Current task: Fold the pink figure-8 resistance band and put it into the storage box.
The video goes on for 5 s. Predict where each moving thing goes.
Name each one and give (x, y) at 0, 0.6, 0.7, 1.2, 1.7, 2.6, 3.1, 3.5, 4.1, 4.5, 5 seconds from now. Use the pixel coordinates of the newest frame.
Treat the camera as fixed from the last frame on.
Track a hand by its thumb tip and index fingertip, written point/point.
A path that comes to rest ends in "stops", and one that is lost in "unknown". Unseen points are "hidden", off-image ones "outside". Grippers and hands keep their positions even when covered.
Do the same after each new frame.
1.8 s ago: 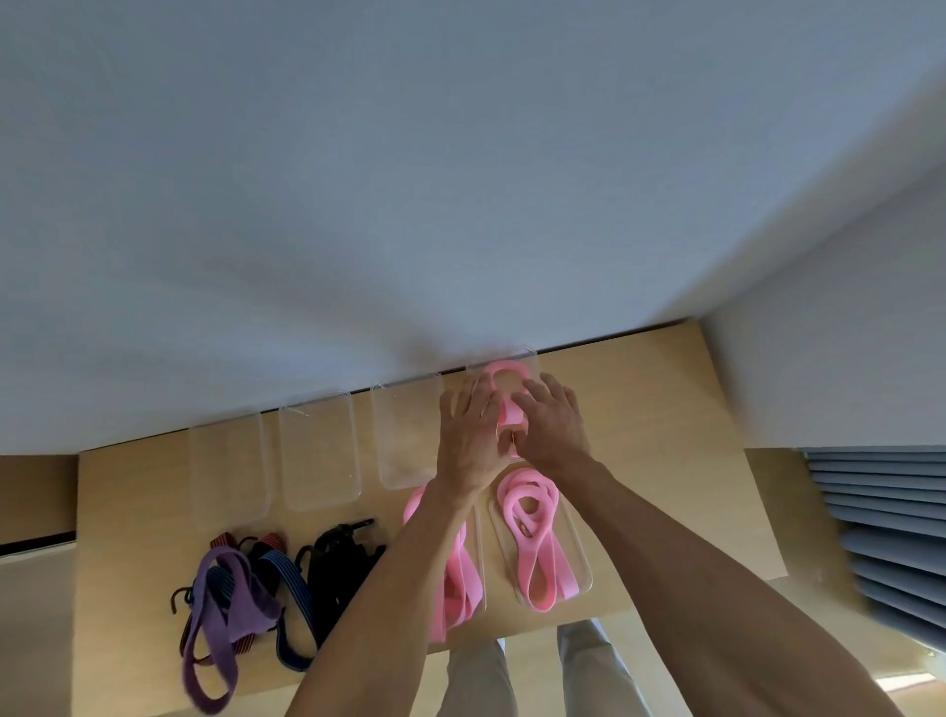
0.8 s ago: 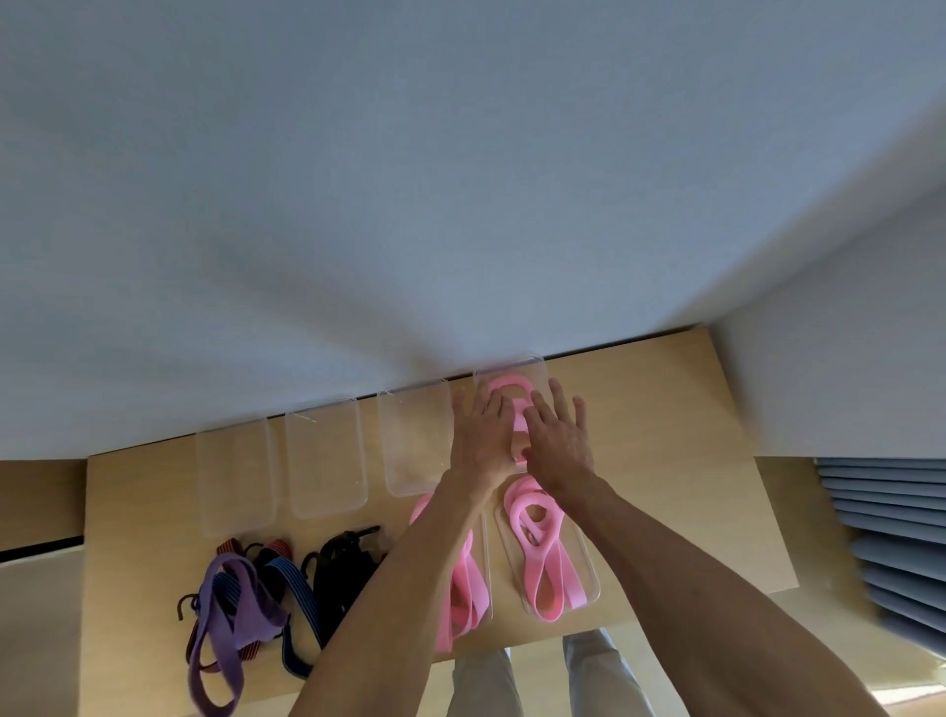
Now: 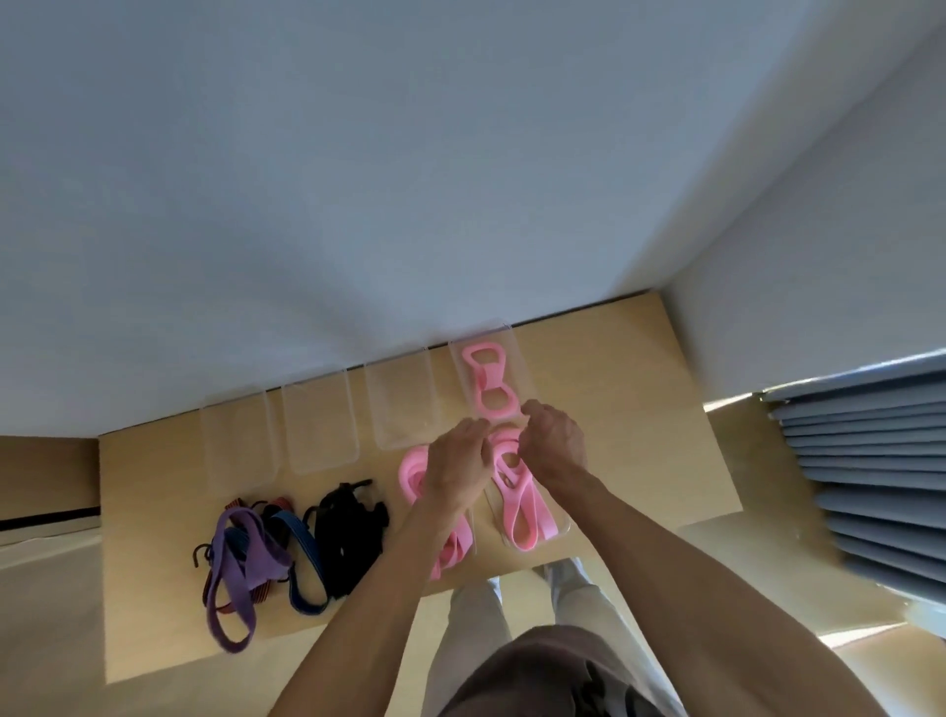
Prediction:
pink figure-8 resistance band: (520, 495) (517, 490) (521, 492) (530, 492) (525, 479) (577, 379) (609, 350) (522, 284) (614, 269) (562, 267) (543, 331)
left hand: (480, 438)/(489, 428) (506, 466)/(503, 468) (528, 464)/(513, 477) (514, 455)/(491, 455) (515, 451)/(500, 448) (562, 351)/(567, 334) (643, 265)/(627, 243) (485, 233)/(498, 196) (637, 31)/outside (624, 73)/(620, 7) (515, 329)/(552, 358)
right hand: (538, 434)/(526, 414) (535, 477)/(532, 459) (535, 474)/(523, 455) (539, 474)/(534, 478) (560, 465)/(543, 460) (584, 318)/(558, 339) (666, 201)/(641, 277) (618, 261)/(582, 291) (568, 313)/(584, 276) (694, 146)/(632, 112) (610, 207)/(594, 211)

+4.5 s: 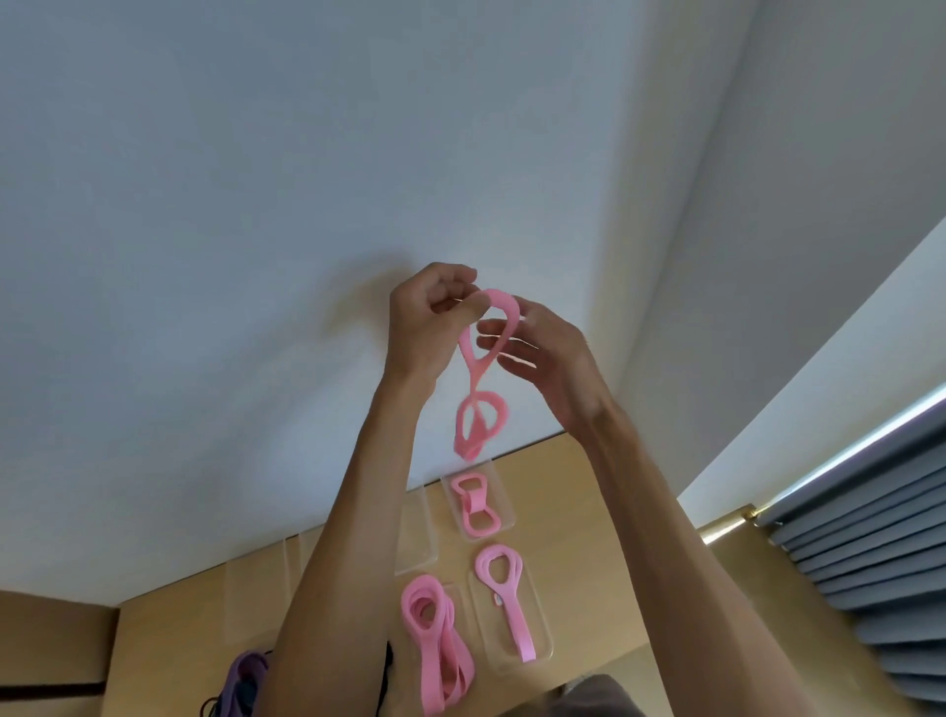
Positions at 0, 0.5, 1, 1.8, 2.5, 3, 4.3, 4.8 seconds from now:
pink figure-8 resistance band: (477, 375) (494, 433) (525, 433) (525, 436) (523, 411) (516, 400) (498, 500) (475, 497)
left hand: (485, 297)/(477, 279) (479, 439)/(510, 460) (513, 469)/(530, 487) (512, 435)/(514, 415) (522, 394)/(518, 389) (489, 385)/(499, 362) (529, 516)/(524, 511) (485, 506)/(486, 495)
right hand: (515, 319)/(495, 309) (503, 349)/(497, 353) (534, 371)/(526, 372) (540, 425)/(523, 435) (527, 374)/(525, 393) (558, 404)/(552, 413) (526, 490)/(521, 472) (485, 490)/(483, 478)

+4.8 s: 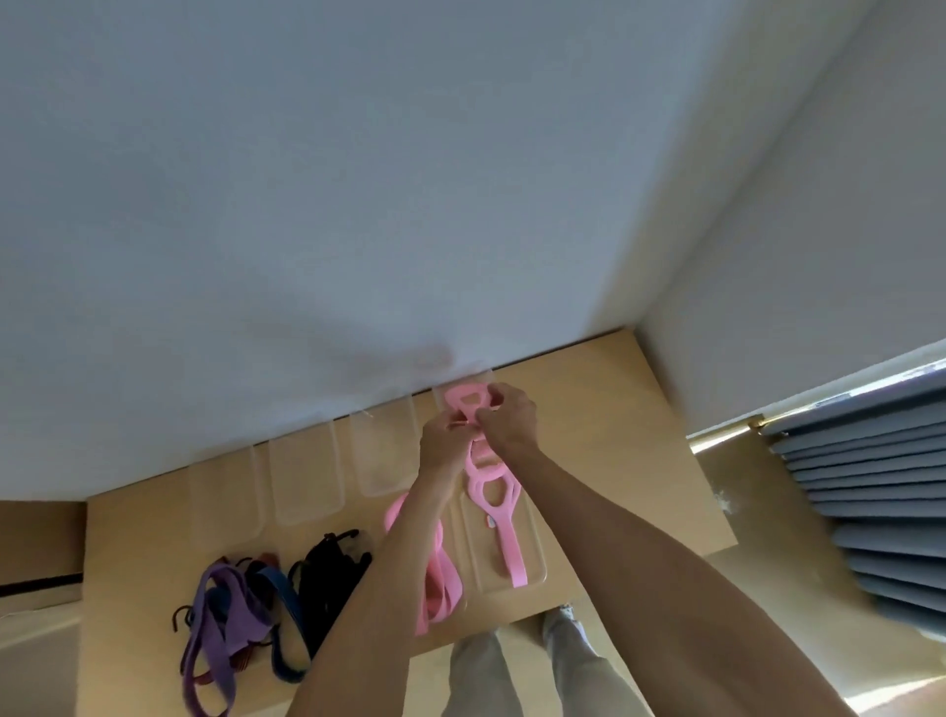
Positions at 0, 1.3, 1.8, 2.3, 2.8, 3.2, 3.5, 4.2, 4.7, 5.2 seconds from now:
pink figure-8 resistance band: (503, 519) (503, 519) (503, 519) (503, 519) (503, 519) (503, 519) (509, 520) (522, 525) (539, 455) (647, 397)
left hand: (484, 437)/(486, 424) (472, 434)/(461, 393) (480, 433)/(465, 404) (472, 421)/(461, 398) (458, 459)/(468, 450) (494, 478)/(469, 485) (501, 482)/(490, 494) (505, 494)/(509, 498) (530, 444)/(537, 442) (630, 378)/(638, 375)
right hand: (486, 417)/(484, 400) (476, 430)/(472, 393) (489, 438)/(481, 400) (487, 429)/(479, 395) (533, 462)/(529, 444) (526, 506)/(523, 511) (521, 503)/(518, 493) (531, 485)/(530, 486) (567, 455)/(562, 440) (664, 376)/(665, 387)

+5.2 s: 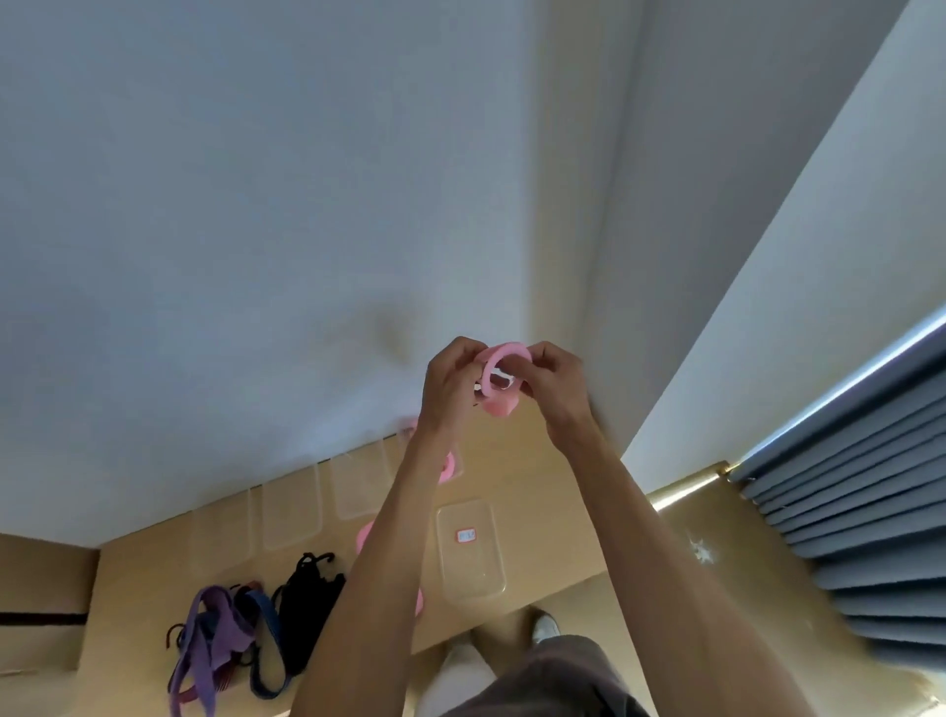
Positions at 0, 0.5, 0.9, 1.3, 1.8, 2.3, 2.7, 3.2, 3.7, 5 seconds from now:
pink figure-8 resistance band: (503, 380) (500, 392) (486, 404) (503, 385) (532, 383) (522, 381) (508, 398) (511, 394) (506, 418) (412, 426)
left hand: (488, 367)/(494, 366) (497, 364)/(508, 360) (488, 444)/(494, 455) (487, 372)/(505, 385) (541, 390)/(530, 412) (510, 395)/(527, 393) (517, 377)/(513, 392) (509, 399)/(504, 396) (501, 419)/(494, 419) (409, 433)/(410, 421)
right hand: (507, 364)/(512, 372) (526, 369)/(530, 358) (509, 369)/(507, 361) (520, 390)/(515, 379) (537, 385)/(534, 375) (524, 378)/(515, 371) (510, 395)/(506, 383) (519, 410)/(519, 395) (522, 420)/(521, 417) (424, 432)/(432, 428)

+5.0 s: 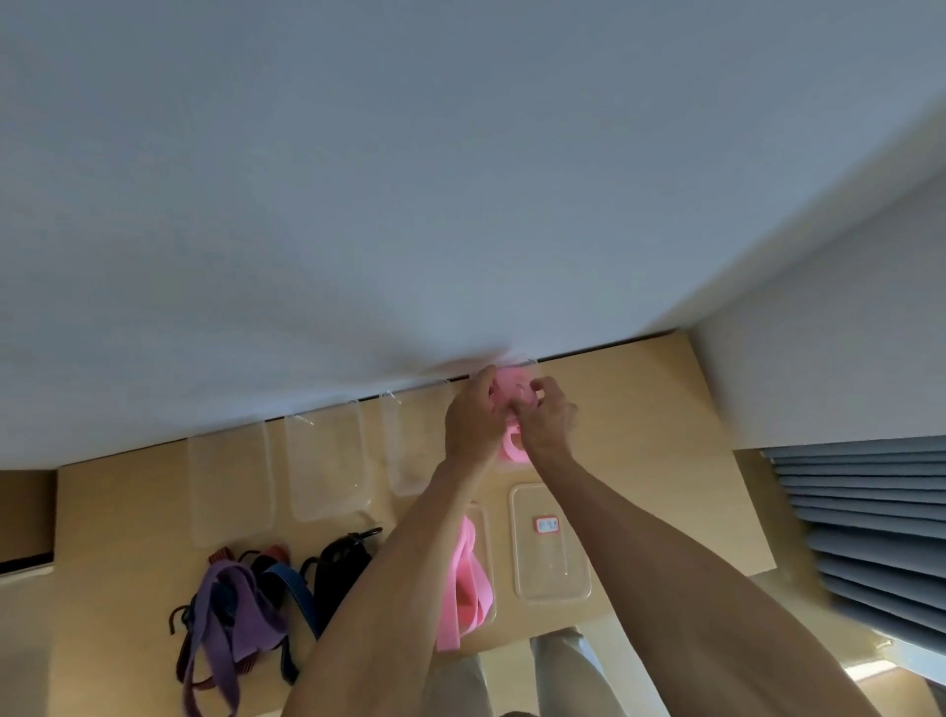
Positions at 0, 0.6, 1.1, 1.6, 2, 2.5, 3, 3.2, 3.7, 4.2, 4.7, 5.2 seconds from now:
pink figure-8 resistance band: (511, 392) (515, 402) (516, 399) (520, 430) (520, 430) (520, 430) (520, 430) (520, 430) (520, 430) (533, 443) stops
clear plastic lid with label: (550, 541) (550, 541) (550, 541) (550, 541) (551, 546) (545, 450) (530, 430) (530, 420) (515, 412) (519, 430) stops
clear plastic storage box: (510, 412) (510, 412) (510, 412) (510, 412) (510, 412) (510, 412) (510, 412) (510, 412) (517, 415) (521, 432) stops
left hand: (504, 399)/(503, 379) (502, 425)/(499, 402) (505, 407)/(502, 385) (501, 488)/(509, 485) (529, 507)/(530, 502) (469, 410)/(476, 424) (492, 422)/(500, 426) (490, 399)/(502, 425) (498, 406)/(483, 406) (492, 414)/(493, 405) (484, 408)/(483, 391) (493, 426)/(490, 415)
right hand: (521, 398)/(528, 391) (517, 418)/(522, 396) (522, 403)/(525, 384) (578, 512)/(585, 489) (595, 507)/(586, 503) (598, 415)/(589, 418) (567, 395)/(556, 400) (569, 393)/(556, 396) (550, 367)/(543, 372) (548, 388)/(544, 392) (544, 380)/(544, 392) (538, 386)/(546, 394)

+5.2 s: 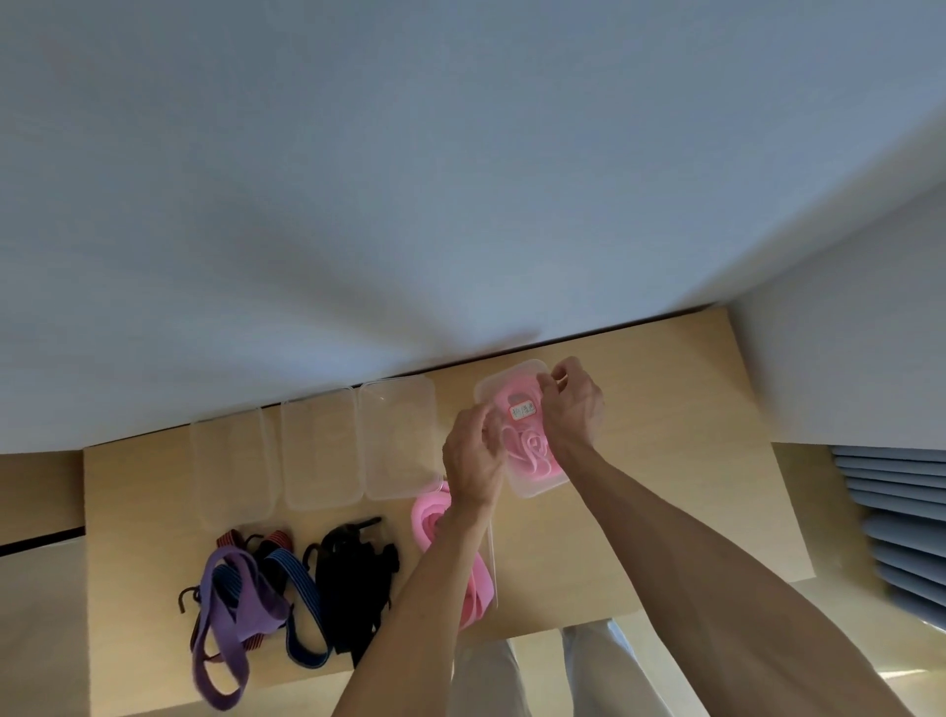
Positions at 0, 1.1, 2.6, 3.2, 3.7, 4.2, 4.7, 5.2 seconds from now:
pink figure-8 resistance band: (529, 446) (531, 460) (533, 419) stops
clear plastic lid with label: (525, 426) (539, 435) (531, 396) stops
clear plastic storage box: (525, 429) (539, 440) (531, 400) stops
pink figure-8 resistance band: (466, 569) (466, 569) (466, 569) (466, 569) (466, 569) (415, 584) outside (439, 651)
left hand: (493, 418)/(490, 405) (500, 488)/(501, 450) (527, 407)/(512, 369) (458, 427)/(460, 413) (369, 495)/(374, 493) (429, 521)/(422, 523) (380, 558)/(389, 571) (435, 545)/(419, 558)
right hand: (544, 374)/(553, 383) (583, 456)/(579, 454) (538, 410)/(543, 367) (542, 428)/(531, 404) (456, 511)/(458, 495) (434, 537)/(463, 519) (419, 592)/(416, 591) (483, 599)/(468, 584)

